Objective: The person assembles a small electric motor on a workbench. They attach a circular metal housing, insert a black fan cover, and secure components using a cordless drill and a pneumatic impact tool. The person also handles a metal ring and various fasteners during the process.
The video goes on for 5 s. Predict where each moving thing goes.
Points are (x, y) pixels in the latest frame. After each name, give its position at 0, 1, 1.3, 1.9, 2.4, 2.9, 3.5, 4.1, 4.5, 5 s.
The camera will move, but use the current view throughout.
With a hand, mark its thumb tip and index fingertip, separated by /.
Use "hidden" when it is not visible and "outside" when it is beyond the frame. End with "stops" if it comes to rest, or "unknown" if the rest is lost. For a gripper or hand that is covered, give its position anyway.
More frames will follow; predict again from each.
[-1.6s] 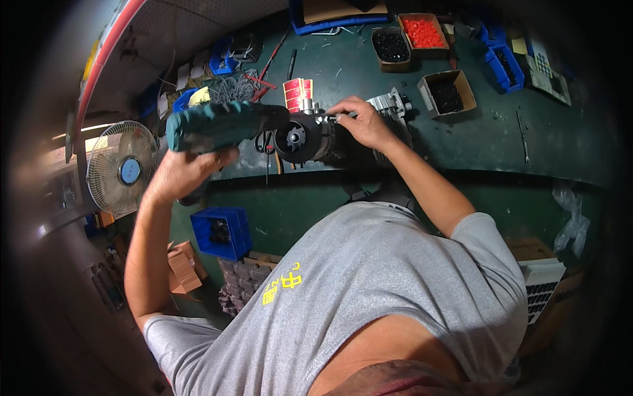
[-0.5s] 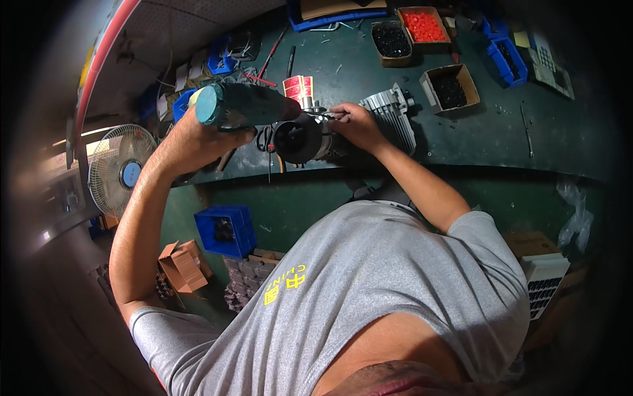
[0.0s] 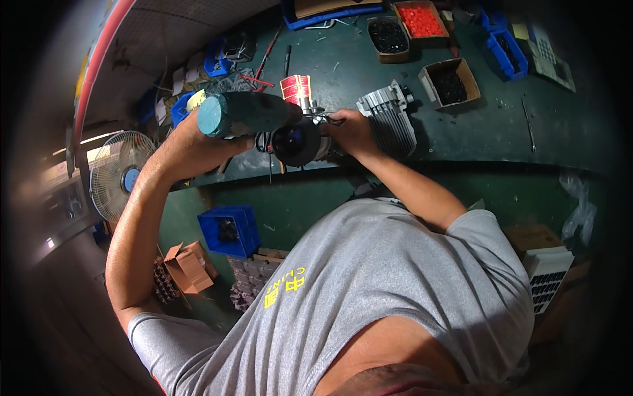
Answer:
teal cordless drill: (242, 114) (247, 122) (219, 129) (193, 187) (206, 216) (215, 215) (218, 220) (214, 210) (212, 158) (229, 150)
small black screw: hidden hidden hidden hidden (364, 153) (299, 175) (295, 166) (277, 171) hidden hidden
left hand: (246, 143)/(247, 119) (253, 147)/(255, 122) (237, 156)/(235, 133) (222, 197)/(206, 176) (223, 232)/(215, 212) (227, 231)/(227, 218) (228, 226)/(224, 218) (220, 220)/(217, 208) (214, 186)/(218, 163) (222, 177)/(234, 158)
right hand: (322, 129)/(329, 122) (326, 127)/(331, 120) (424, 78)/(422, 73) (456, 78)/(458, 75) (372, 153)/(373, 144) (308, 175)/(307, 173) (301, 161)/(298, 162) (305, 164)/(304, 161) (337, 152)/(344, 147) (338, 150)/(345, 144)

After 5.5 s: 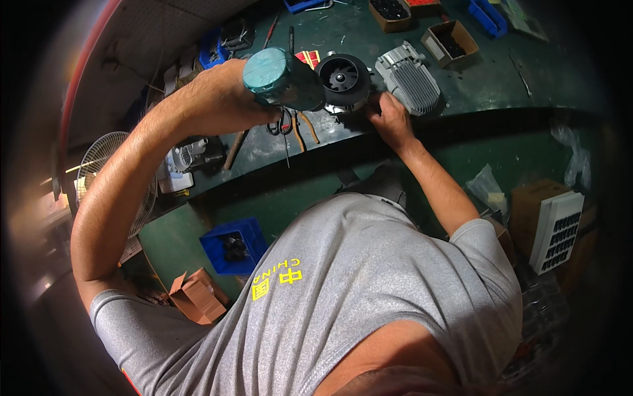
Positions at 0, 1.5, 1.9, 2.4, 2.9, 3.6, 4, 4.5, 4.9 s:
teal cordless drill: (280, 79) (205, 153) (192, 166) (262, 158) (271, 176) (284, 177) (298, 146) (327, 83) (324, 86)
small black screw: hidden hidden (408, 87) (376, 113) (370, 119) (353, 117) hidden hidden hidden
left hand: (272, 114)/(285, 88) (226, 178)/(218, 158) (213, 190)/(203, 166) (282, 180)/(277, 160) (290, 188)/(286, 177) (285, 186)/(281, 175) (294, 161)/(290, 138) (317, 103)/(307, 82) (318, 107)/(314, 85)
right hand: (371, 107)/(378, 101) (453, 36)/(453, 35) (417, 75)/(410, 75) (387, 113)/(380, 109) (384, 113)/(378, 113) (365, 110)/(360, 110) (363, 113)/(366, 105) (348, 109)/(367, 86) (348, 110)/(366, 89)

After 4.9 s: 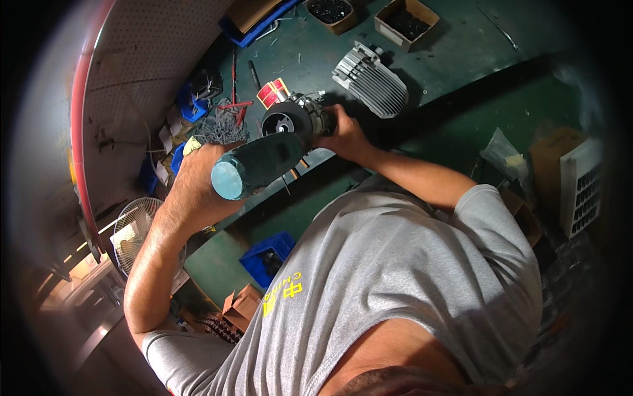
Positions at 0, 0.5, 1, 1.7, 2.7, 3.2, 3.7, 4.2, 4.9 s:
teal cordless drill: (254, 164) (249, 174) (191, 203) (172, 231) (167, 222) (139, 216) (140, 193) (153, 168) (172, 168)
motor assembly with black fan cover: (296, 120) (296, 120) (300, 125) (300, 125) (269, 146) (239, 167) (264, 145) (264, 139) (263, 145)
small black screw: hidden hidden (363, 82) (256, 111) (230, 156) hidden hidden hidden hidden
left hand: (254, 187)/(246, 167) (254, 198)/(248, 176) (230, 201)/(222, 184) (214, 216)/(214, 196) (217, 200)/(210, 182) (205, 164)/(204, 146) (209, 156)/(215, 132) (208, 156)/(211, 139) (210, 164)/(212, 141)
right hand: (311, 144)/(327, 112) (314, 142)/(328, 112) (362, 84)/(366, 77) (261, 109)/(257, 103) (264, 111)/(270, 111) (336, 71)/(322, 55) (333, 126)/(330, 109) (327, 132)/(324, 103) (311, 142)/(318, 97)

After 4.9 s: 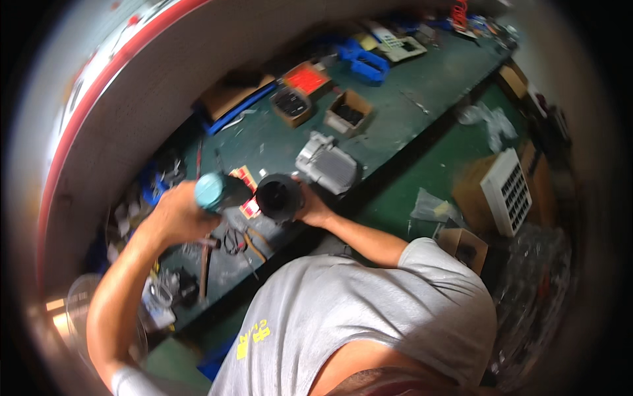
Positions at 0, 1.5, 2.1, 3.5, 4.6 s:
teal cordless drill: (220, 192) (247, 234) stops
motor assembly with black fan cover: (280, 198) (282, 201) (296, 197) (470, 72) (459, 71)
left hand: (220, 217)/(223, 196) (244, 250)/(235, 231) (261, 195)/(274, 187) (443, 74)/(445, 75) (443, 70)/(441, 72)
right hand: (288, 216)/(292, 177) (289, 209)/(289, 182) (295, 211)/(285, 194) (460, 87)/(458, 75) (462, 77)/(452, 72)

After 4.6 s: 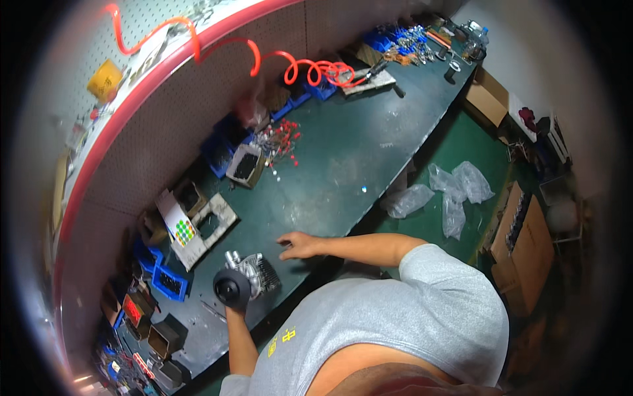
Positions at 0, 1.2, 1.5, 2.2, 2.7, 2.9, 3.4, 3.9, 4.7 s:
pneumatic impact tool with orange hose: (381, 72) (379, 88) (379, 117) (276, 266) (198, 322) (191, 305) (186, 281) (191, 271) (192, 269)
left hand: (232, 272)/(240, 267) (321, 301)/(324, 301) (328, 250)/(323, 249) (293, 249)/(275, 236) (188, 288)/(176, 285) (190, 275)/(182, 270) (193, 256)/(189, 251) (206, 251)/(202, 242) (214, 249)/(213, 246)
right hand: (282, 258)/(278, 238) (386, 91)/(376, 82) (385, 121)/(375, 108) (296, 266)/(288, 241) (262, 282)/(259, 263) (254, 287)/(255, 258) (253, 287)/(252, 258) stops

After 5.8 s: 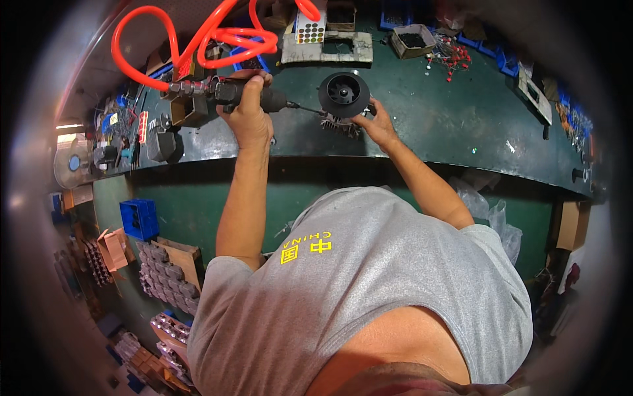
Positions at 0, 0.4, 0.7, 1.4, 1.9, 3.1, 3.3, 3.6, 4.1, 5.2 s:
pneumatic impact tool with orange hose: (242, 95) (240, 97) (273, 71) (284, 73) (275, 79) (331, 104) (330, 102) (338, 104) (336, 103) (255, 31)
left hand: (258, 77)/(256, 73) (258, 80)/(256, 76) (303, 70)/(303, 62) (315, 72)/(310, 69) (303, 70)/(295, 60) (362, 99)/(356, 83) (362, 95)/(357, 89) (369, 97)/(364, 90) (366, 97)/(360, 91) (280, 27)/(273, 20)
right hand: (351, 117)/(365, 98) (351, 116)/(363, 98) (351, 117)/(362, 98) (352, 118)/(364, 99) (351, 114)/(362, 95) (346, 117)/(357, 94) (350, 110)/(354, 95) (348, 111)/(353, 95) (346, 111)/(353, 93) (352, 120)/(362, 107)

